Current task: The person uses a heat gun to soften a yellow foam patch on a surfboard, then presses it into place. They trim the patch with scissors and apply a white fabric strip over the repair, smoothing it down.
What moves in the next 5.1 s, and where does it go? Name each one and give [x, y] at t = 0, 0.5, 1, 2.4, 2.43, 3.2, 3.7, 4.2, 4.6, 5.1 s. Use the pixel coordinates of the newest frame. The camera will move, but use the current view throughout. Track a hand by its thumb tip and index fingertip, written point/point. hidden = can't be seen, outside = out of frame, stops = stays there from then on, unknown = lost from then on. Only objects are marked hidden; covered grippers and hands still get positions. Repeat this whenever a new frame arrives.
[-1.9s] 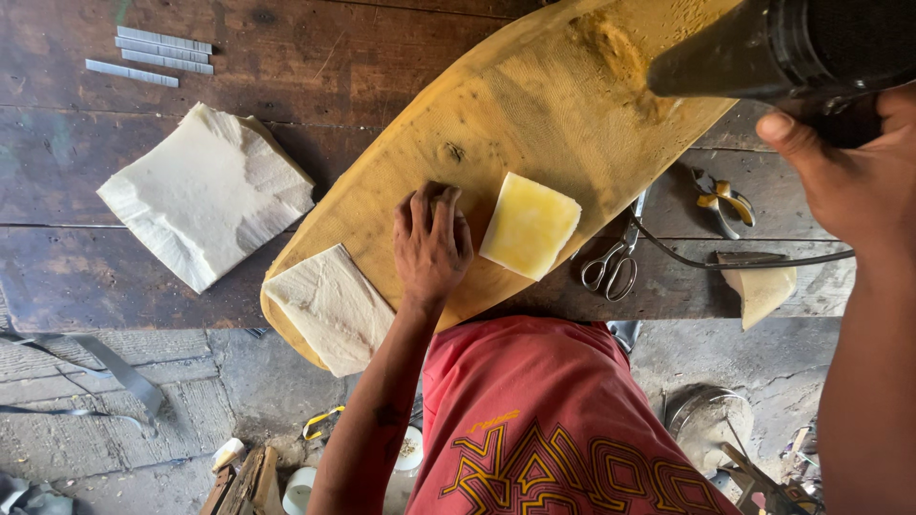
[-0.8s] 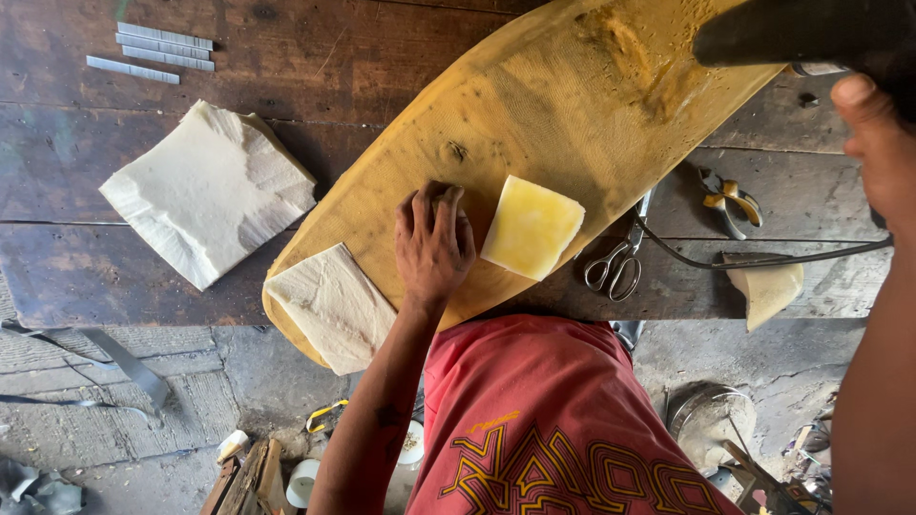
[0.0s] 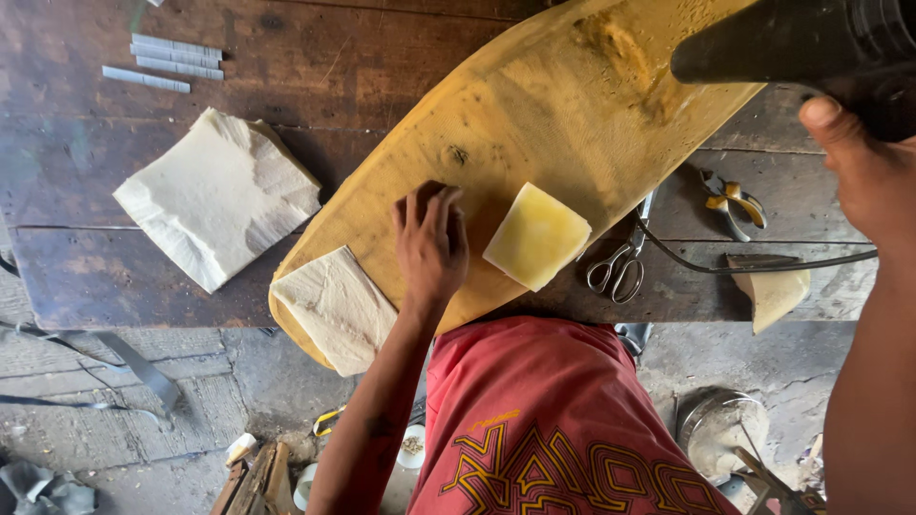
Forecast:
black heat gun (hair dryer): [830, 46] [884, 59] [877, 73] [823, 75] [824, 75] [813, 79] [816, 83] [786, 73] stops
left hand: [454, 204]/[456, 180] [668, 157]/[678, 77] [677, 143]/[667, 71] [429, 184]/[408, 186] [426, 179]/[407, 186] [430, 167]/[420, 191] [435, 184]/[429, 184] [400, 160]/[412, 173] [408, 175]/[419, 173] [411, 176]/[417, 169]
right hand: [803, 115]/[809, 130] [848, 129]/[860, 136] [852, 141]/[844, 162] [784, 160]/[801, 156] [782, 161]/[801, 159] [770, 164]/[788, 161] [774, 170]/[795, 177] [786, 162]/[779, 131] [768, 156]/[773, 127] [766, 157]/[779, 153]

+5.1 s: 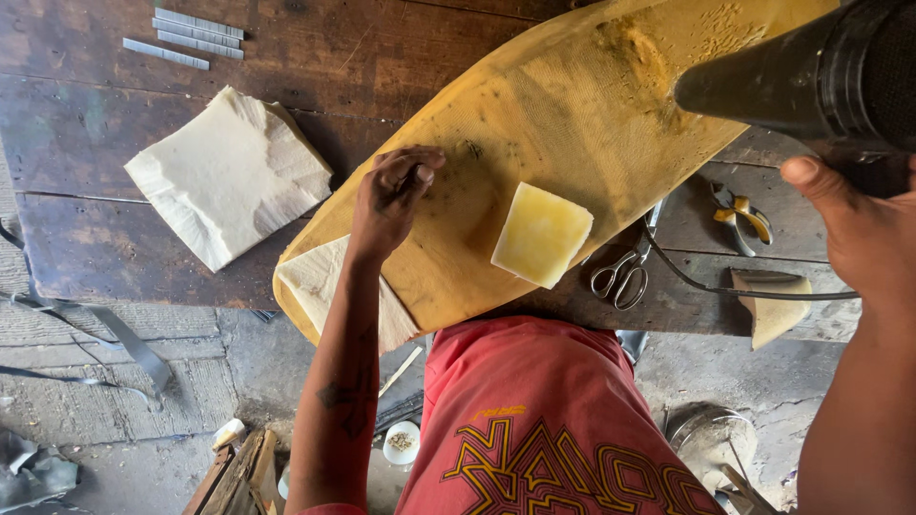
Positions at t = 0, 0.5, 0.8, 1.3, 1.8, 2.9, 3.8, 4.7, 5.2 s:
black heat gun (hair dryer): [823, 82] [826, 84] [831, 83] [834, 88] [833, 89] [832, 98] [828, 100] [806, 82] [772, 32]
left hand: [434, 164]/[438, 160] [428, 161]/[442, 160] [429, 167]/[440, 150] [443, 185]/[437, 175] [440, 173]/[433, 179] [398, 140]/[417, 173] [406, 157]/[421, 151] [408, 157]/[423, 159] [404, 159]/[423, 167]
right hand: [790, 166]/[802, 163] [789, 168]/[803, 175] [797, 166]/[812, 170] [797, 168]/[815, 175] [795, 172]/[808, 166] [800, 178]/[806, 194] [788, 180]/[811, 159] [762, 169]/[789, 163] [740, 107]/[764, 120]

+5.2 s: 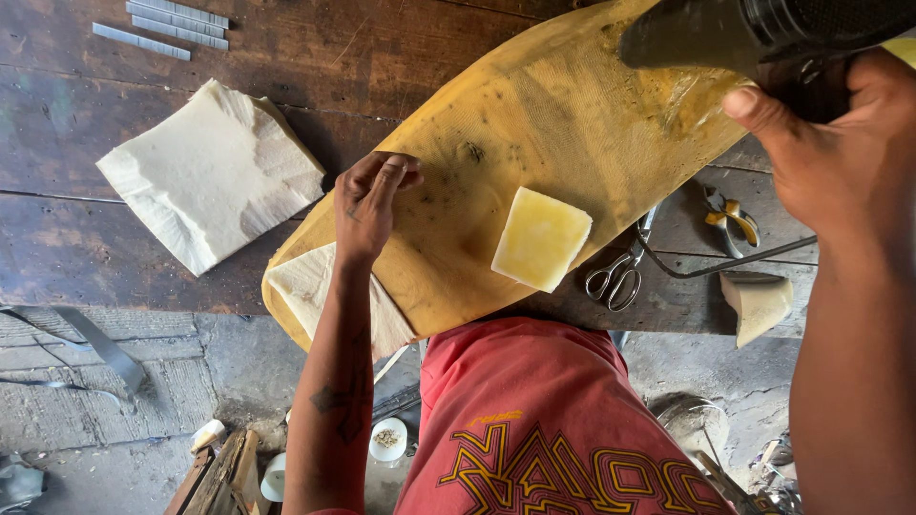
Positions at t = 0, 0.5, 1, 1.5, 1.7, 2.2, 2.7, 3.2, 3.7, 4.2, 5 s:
black heat gun (hair dryer): [773, 34] [791, 54] [793, 56] [816, 52] [814, 54] [838, 50] [828, 58] [824, 58] [825, 65] [833, 63] [788, 52]
left hand: [396, 156]/[414, 165] [394, 156]/[410, 146] [395, 151]/[405, 129] [391, 152]/[403, 141] [401, 154]/[411, 144] [394, 156]/[406, 139] [403, 164]/[402, 156] [388, 153]/[405, 172] [398, 158]/[408, 143] [394, 153]/[408, 145] [409, 155]/[418, 149]
right hand: [740, 109]/[761, 122] [757, 129]/[773, 140] [757, 129]/[771, 136] [778, 125]/[787, 113] [775, 126]/[787, 112] [805, 120]/[815, 121] [787, 136]/[816, 95] [786, 129]/[806, 108] [786, 137]/[810, 123] [799, 140]/[814, 128] [760, 130]/[777, 133]

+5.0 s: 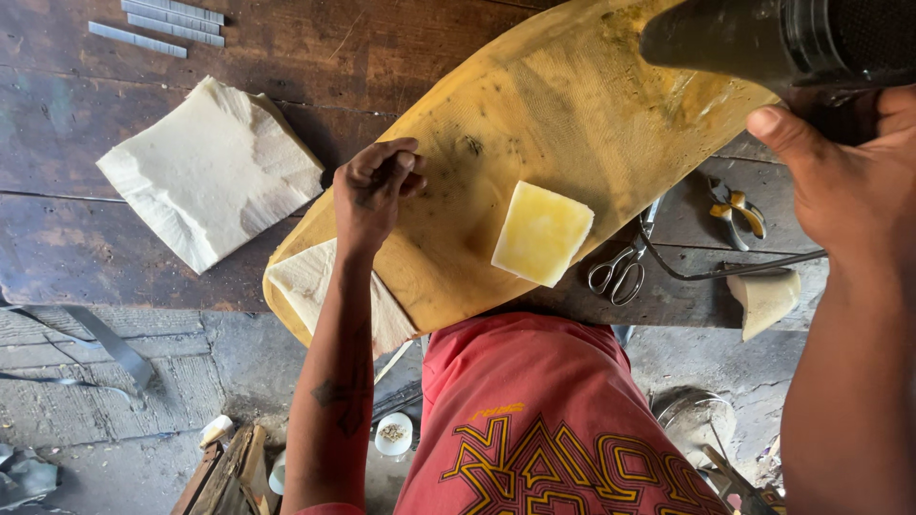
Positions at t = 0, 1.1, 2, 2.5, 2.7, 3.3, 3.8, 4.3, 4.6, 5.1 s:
left hand: [407, 150]/[416, 144] [401, 146]/[415, 161] [414, 147]/[414, 163] [408, 147]/[412, 148] [408, 147]/[410, 147] [416, 152]/[417, 158] [406, 141]/[414, 157] [403, 143]/[411, 148] [393, 135]/[412, 143] [397, 146]/[401, 131]
right hand: [762, 122]/[779, 125] [752, 115]/[774, 110] [772, 117]/[801, 78] [770, 121]/[784, 106] [765, 117]/[786, 116] [759, 115]/[776, 124] [766, 117]/[783, 118] [774, 123]/[786, 126] [769, 120]/[792, 122] [776, 127]/[796, 128]

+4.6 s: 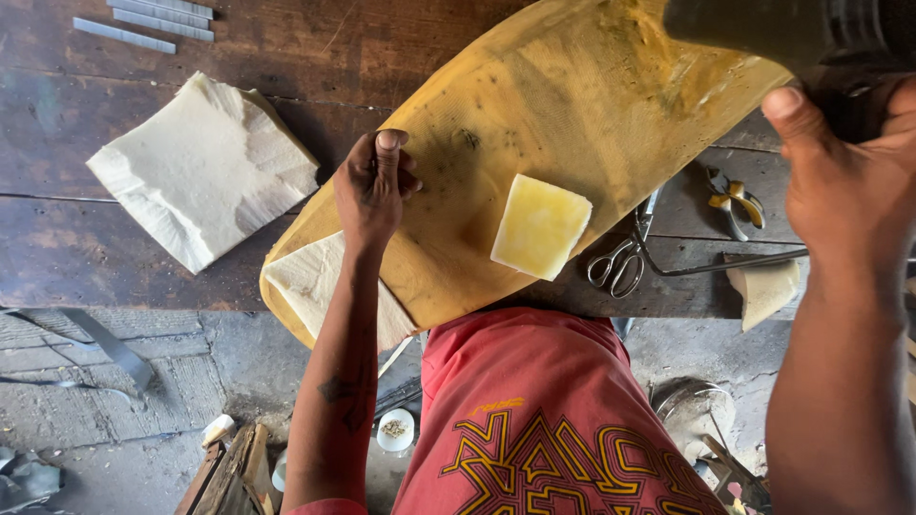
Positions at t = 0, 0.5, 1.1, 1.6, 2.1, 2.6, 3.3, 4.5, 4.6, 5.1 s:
black heat gun (hair dryer): [811, 27] [814, 37] [851, 77] [875, 101] [859, 91] [851, 85] [822, 41] stops
left hand: [388, 131]/[408, 138] [393, 142]/[396, 126] [420, 147]/[417, 129] [503, 174]/[512, 133] [493, 163]/[498, 147] [490, 167]/[496, 150] [495, 165]/[497, 151] [489, 170]/[494, 154] stops
right hand: [773, 111]/[797, 113] [780, 118]/[800, 118] [813, 155]/[823, 168] [833, 178]/[840, 162] [816, 168]/[828, 155] [815, 162]/[826, 158] [795, 106]/[800, 73] [779, 115]/[793, 95] [781, 124]/[795, 95] [788, 125]/[797, 93]

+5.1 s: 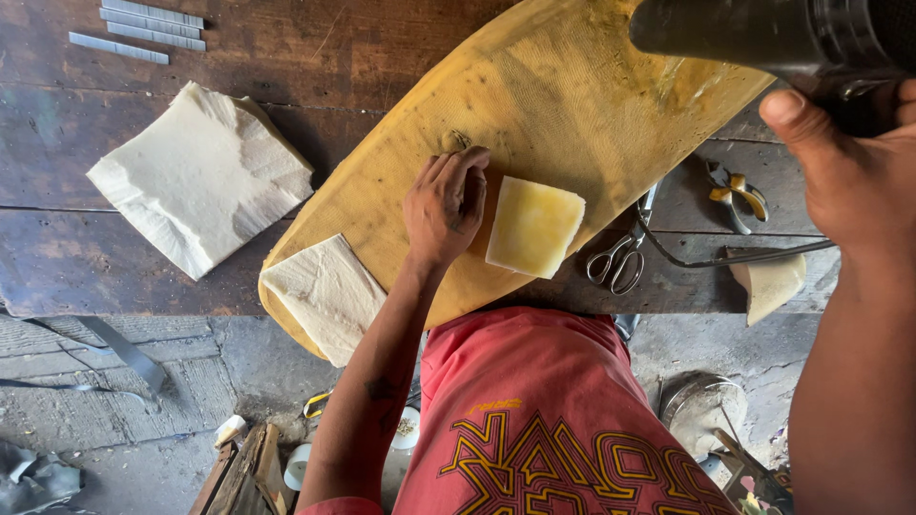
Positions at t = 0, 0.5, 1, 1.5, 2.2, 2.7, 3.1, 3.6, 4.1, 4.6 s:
black heat gun (hair dryer): [794, 31] [794, 31] [785, 27] [786, 27] [777, 30] [769, 26] [770, 27] [807, 75] [839, 92] [849, 75]
left hand: [476, 170]/[483, 153] [479, 170]/[484, 154] [472, 177]/[484, 154] [472, 178]/[485, 154] [475, 171]/[482, 156] [468, 184]/[484, 155] [467, 185]/[484, 155] [474, 177]/[484, 154] [478, 167]/[483, 151] [631, 164]/[629, 83]
right hand: [768, 112]/[777, 80] [766, 108]/[776, 76] [759, 105]/[777, 81] [763, 111]/[779, 88] [758, 116]/[775, 104] [748, 101]/[767, 121] [749, 99]/[765, 109] [779, 164]/[788, 175] [814, 172]/[814, 190] [825, 158]/[821, 168]

